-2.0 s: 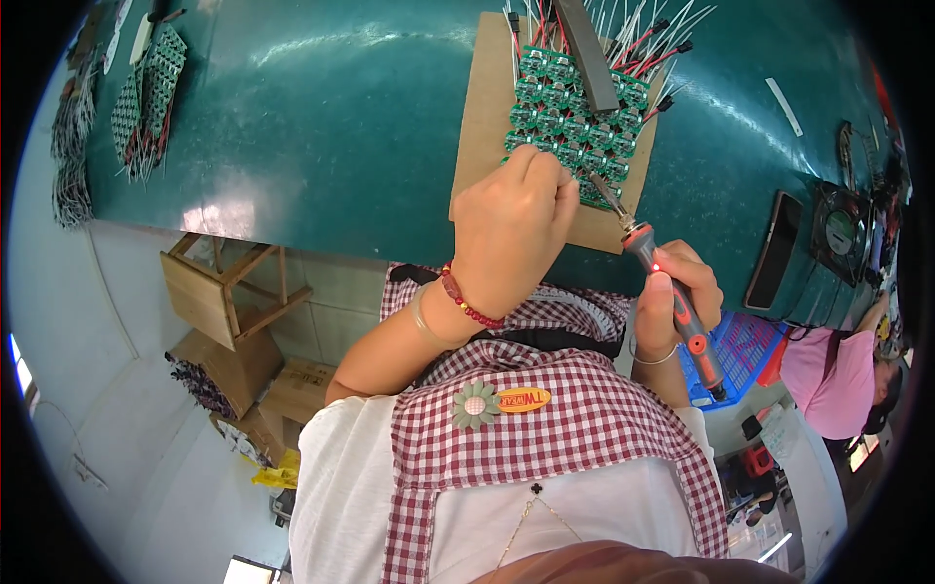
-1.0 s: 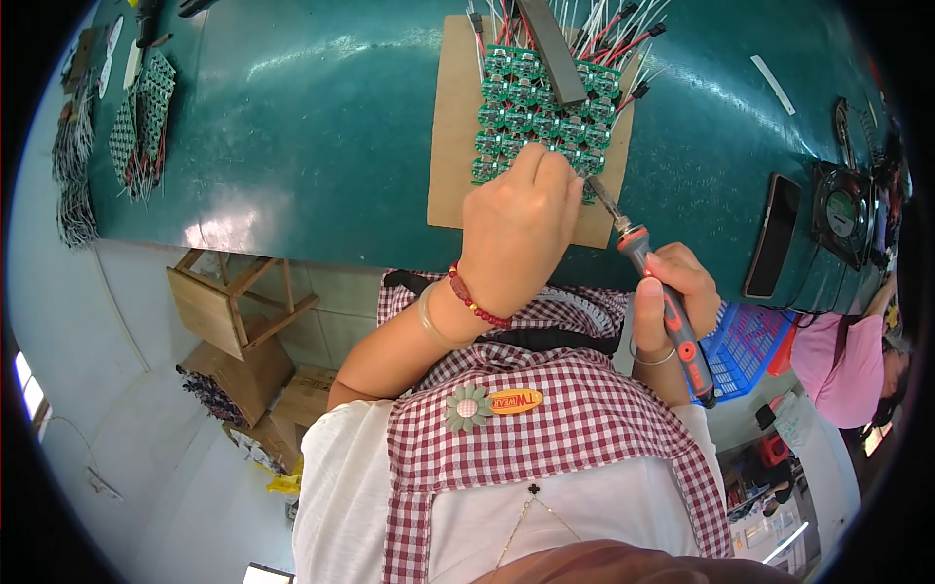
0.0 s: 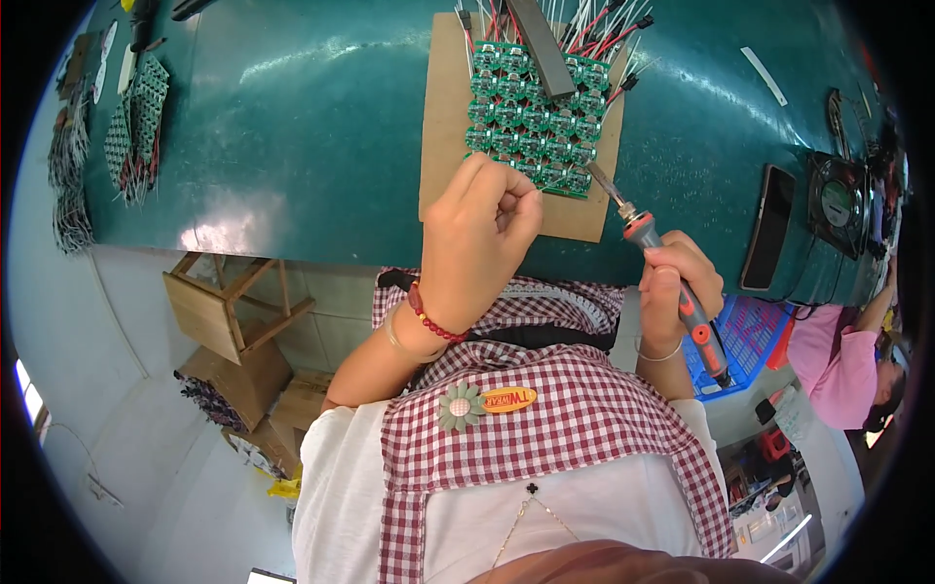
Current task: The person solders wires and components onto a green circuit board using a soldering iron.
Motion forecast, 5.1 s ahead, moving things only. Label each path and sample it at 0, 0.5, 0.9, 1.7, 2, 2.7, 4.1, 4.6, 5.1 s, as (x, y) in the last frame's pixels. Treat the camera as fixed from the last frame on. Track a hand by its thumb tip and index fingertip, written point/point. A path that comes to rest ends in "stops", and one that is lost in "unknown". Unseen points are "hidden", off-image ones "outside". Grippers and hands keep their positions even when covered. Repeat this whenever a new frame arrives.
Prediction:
gray and red soldering iron: (660, 258) (648, 258) (712, 217) (707, 152) (720, 153) (698, 166) (674, 148) stops
thin solder wire: (557, 185) (558, 174) (569, 164) (578, 149) (579, 146) (568, 142) (536, 134) hidden hidden
left hand: (530, 193)/(519, 197) (532, 184)/(524, 189) (539, 175)/(532, 177) (551, 158)/(545, 160) (552, 155)/(548, 154) (544, 150)/(539, 151) (515, 142)/(507, 140) (515, 138)/(508, 134) (525, 138)/(512, 135)
right hand: (656, 264)/(650, 252) (643, 264)/(639, 254) (729, 222)/(718, 208) (719, 142)/(704, 142) (737, 144)/(720, 144) (711, 156)/(698, 158) (680, 140)/(671, 139) stops

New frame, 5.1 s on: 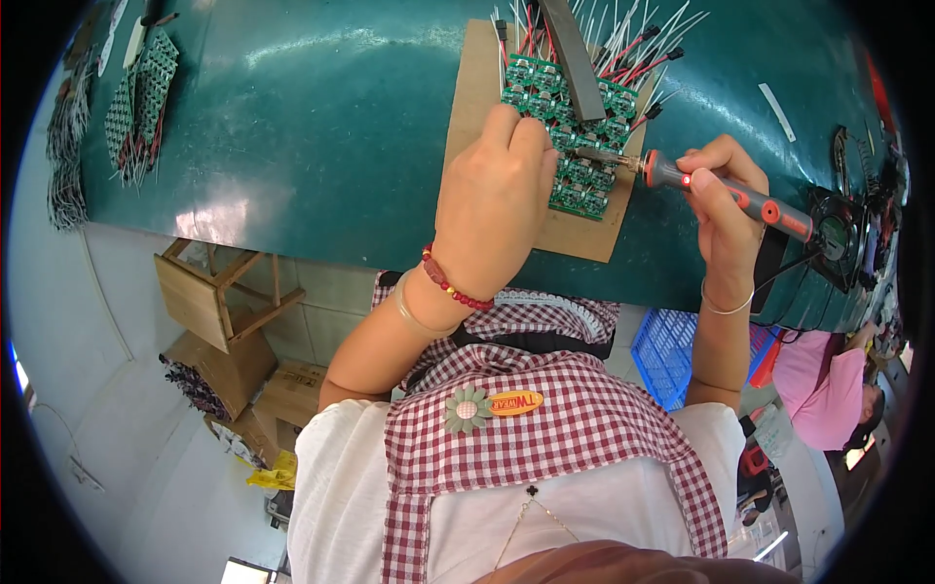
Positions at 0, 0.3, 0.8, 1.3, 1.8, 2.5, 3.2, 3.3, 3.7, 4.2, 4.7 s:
gray and red soldering iron: (687, 180) (703, 178) (689, 179) (687, 172) (670, 168) (670, 161) (673, 158) (673, 158) (672, 156) (632, 163) (686, 168)
thin solder wire: hidden hidden hidden hidden hidden hidden hidden hidden hidden (583, 220) (472, 168)
left hand: (547, 155)/(536, 151) (526, 157)/(518, 152) (546, 154)/(533, 152) (522, 160)/(509, 156) (518, 150)/(514, 146) (507, 142)/(508, 122) (508, 142)/(513, 121) (509, 143)/(514, 121) (508, 145)/(516, 122) (552, 216)/(525, 175) (449, 185)/(435, 189)
right hand: (699, 173)/(687, 172) (713, 172)/(703, 163) (699, 173)/(687, 169) (698, 166)/(687, 160) (674, 160)/(666, 158) (678, 152)/(667, 151) (682, 146)/(670, 147) (682, 144)/(669, 146) (681, 144)/(669, 144) (591, 235)/(613, 179) (709, 182)/(682, 151)

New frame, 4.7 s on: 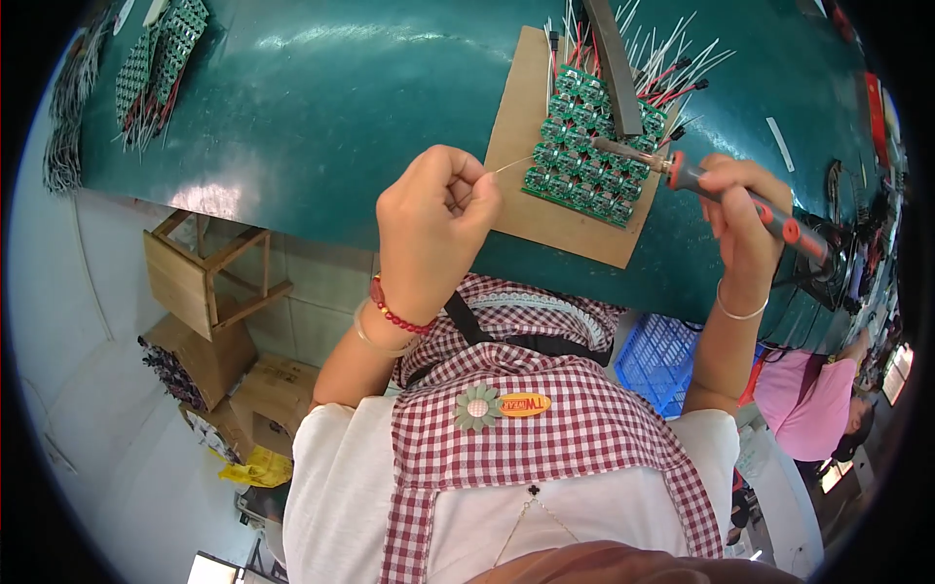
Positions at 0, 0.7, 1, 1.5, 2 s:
gray and red soldering iron: (707, 184) (678, 167) (697, 165) (657, 211) (637, 226)
thin solder wire: (510, 165) (527, 155) (523, 152) stops
left hand: (485, 180)/(472, 182) (498, 169)/(486, 174) (494, 163)/(484, 166) (488, 163)/(476, 166) (492, 159)/(485, 163)
right hand: (727, 198)/(703, 169) (685, 157)/(666, 150) (705, 161)/(685, 152) (653, 219)/(658, 196) (635, 231)/(646, 215)

